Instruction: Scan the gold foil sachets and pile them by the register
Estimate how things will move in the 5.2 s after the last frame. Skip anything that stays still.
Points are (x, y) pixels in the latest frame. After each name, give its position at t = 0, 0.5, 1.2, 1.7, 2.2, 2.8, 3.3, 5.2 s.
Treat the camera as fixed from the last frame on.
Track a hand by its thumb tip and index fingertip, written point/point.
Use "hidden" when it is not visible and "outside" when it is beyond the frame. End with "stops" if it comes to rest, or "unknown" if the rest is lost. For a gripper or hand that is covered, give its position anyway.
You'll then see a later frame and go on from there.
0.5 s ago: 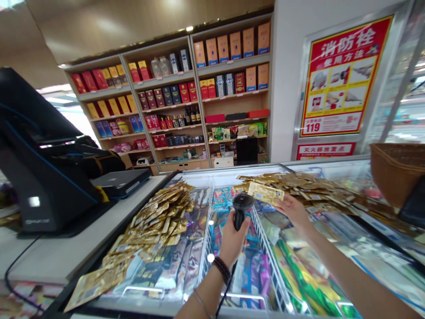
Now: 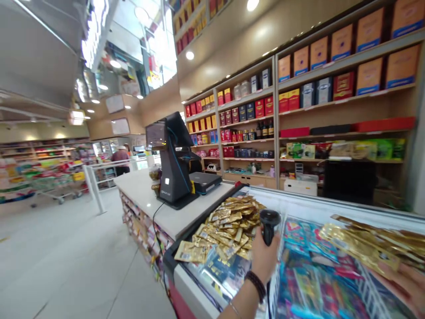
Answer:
black handheld barcode scanner: hidden hidden (267, 218) (337, 245) (336, 248) (357, 259) (372, 267) (252, 222)
gold foil sachet: hidden hidden hidden (409, 275) (420, 287) outside (420, 275) (285, 226)

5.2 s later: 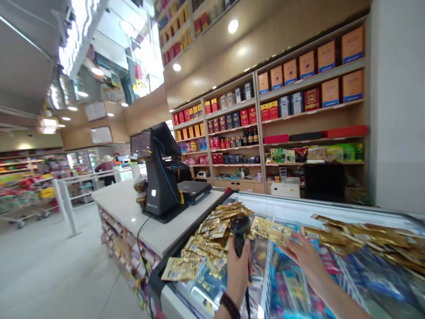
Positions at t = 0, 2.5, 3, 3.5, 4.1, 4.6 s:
black handheld barcode scanner: (240, 229) hidden (343, 266) (342, 266) (318, 254) (234, 229)
gold foil sachet: hidden (396, 267) (378, 249) (375, 251) (361, 258) (258, 231)
right hand: (280, 236)/(284, 234) (405, 270)/(418, 274) (394, 260)/(408, 271) (392, 258)/(402, 267) (372, 260)/(384, 271) (264, 228)/(268, 234)

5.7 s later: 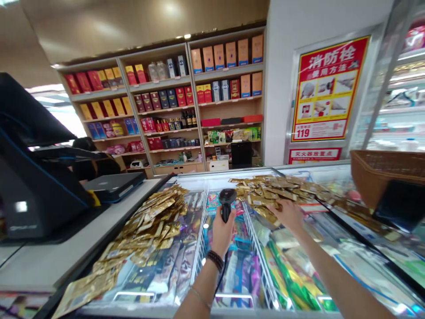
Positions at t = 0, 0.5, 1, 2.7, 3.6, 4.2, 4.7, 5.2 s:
black handheld barcode scanner: (227, 201) hidden hidden (146, 219) (192, 197) (232, 203) (238, 205) (246, 208)
gold foil sachet: (267, 203) (258, 198) (259, 194) (190, 198) (165, 203) stops
gold foil sachet: hidden hidden hidden hidden hidden (280, 204) (260, 196) (259, 196)
right hand: (268, 205)/(273, 205) (259, 200)/(270, 204) (265, 199)/(270, 199) (197, 200)/(200, 197) (268, 190)/(272, 192) (274, 210)/(279, 204) (259, 198)/(265, 201) (257, 199)/(263, 202)

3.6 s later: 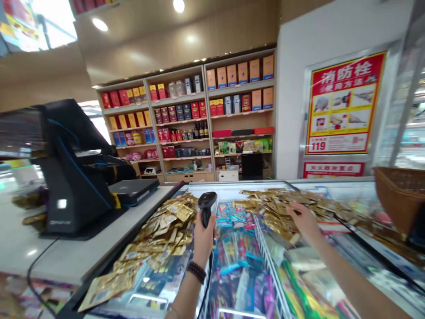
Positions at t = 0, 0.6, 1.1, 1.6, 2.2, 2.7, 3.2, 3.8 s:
black handheld barcode scanner: (207, 206) (245, 214) (250, 217) (259, 221) (256, 220) (208, 215) (150, 222) (191, 211)
gold foil sachet: hidden (296, 220) (273, 210) (272, 210) (270, 209) (249, 210) (181, 207) hidden
left hand: (216, 209)/(209, 218) (254, 220)/(246, 226) (261, 224)/(252, 228) (269, 229)/(260, 231) (268, 228)/(258, 232) (217, 217)/(212, 224) (159, 221)/(157, 231) (199, 214)/(195, 223)
right hand: (282, 204)/(286, 207) (289, 226)/(294, 220) (272, 212)/(279, 215) (270, 212)/(277, 216) (271, 213)/(277, 216) (255, 217)/(258, 212) (186, 198)/(190, 203) (246, 198)/(245, 199)

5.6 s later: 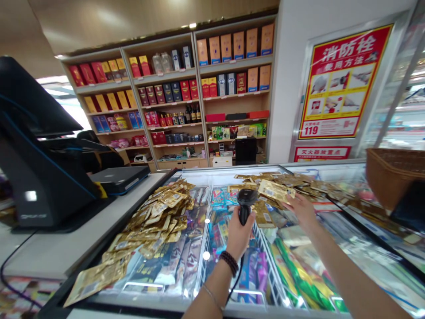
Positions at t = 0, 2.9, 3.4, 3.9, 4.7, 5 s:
black handheld barcode scanner: (246, 202) (225, 189) (253, 202) (257, 205) (263, 208) (263, 208)
gold foil sachet: hidden hidden (290, 203) (275, 196) stops
left hand: (258, 209)/(248, 211) (236, 193)/(227, 200) (265, 207)/(254, 210) (268, 214)/(257, 214) (275, 218)/(265, 219) (274, 218)/(263, 219)

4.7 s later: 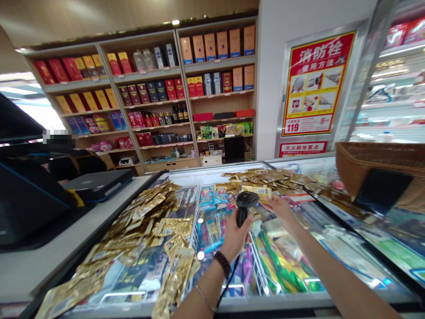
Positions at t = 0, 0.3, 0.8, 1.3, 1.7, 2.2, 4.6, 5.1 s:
black handheld barcode scanner: (245, 204) (244, 204) (236, 203) (190, 210) (143, 217) (188, 195) (244, 203) (203, 201)
gold foil sachet: (257, 193) (256, 193) (259, 194) (213, 198) (162, 198) hidden hidden hidden
gold foil sachet: hidden hidden hidden hidden hidden hidden (257, 195) (230, 200)
left hand: (254, 213)/(247, 215) (254, 212)/(246, 214) (247, 208)/(238, 213) unknown

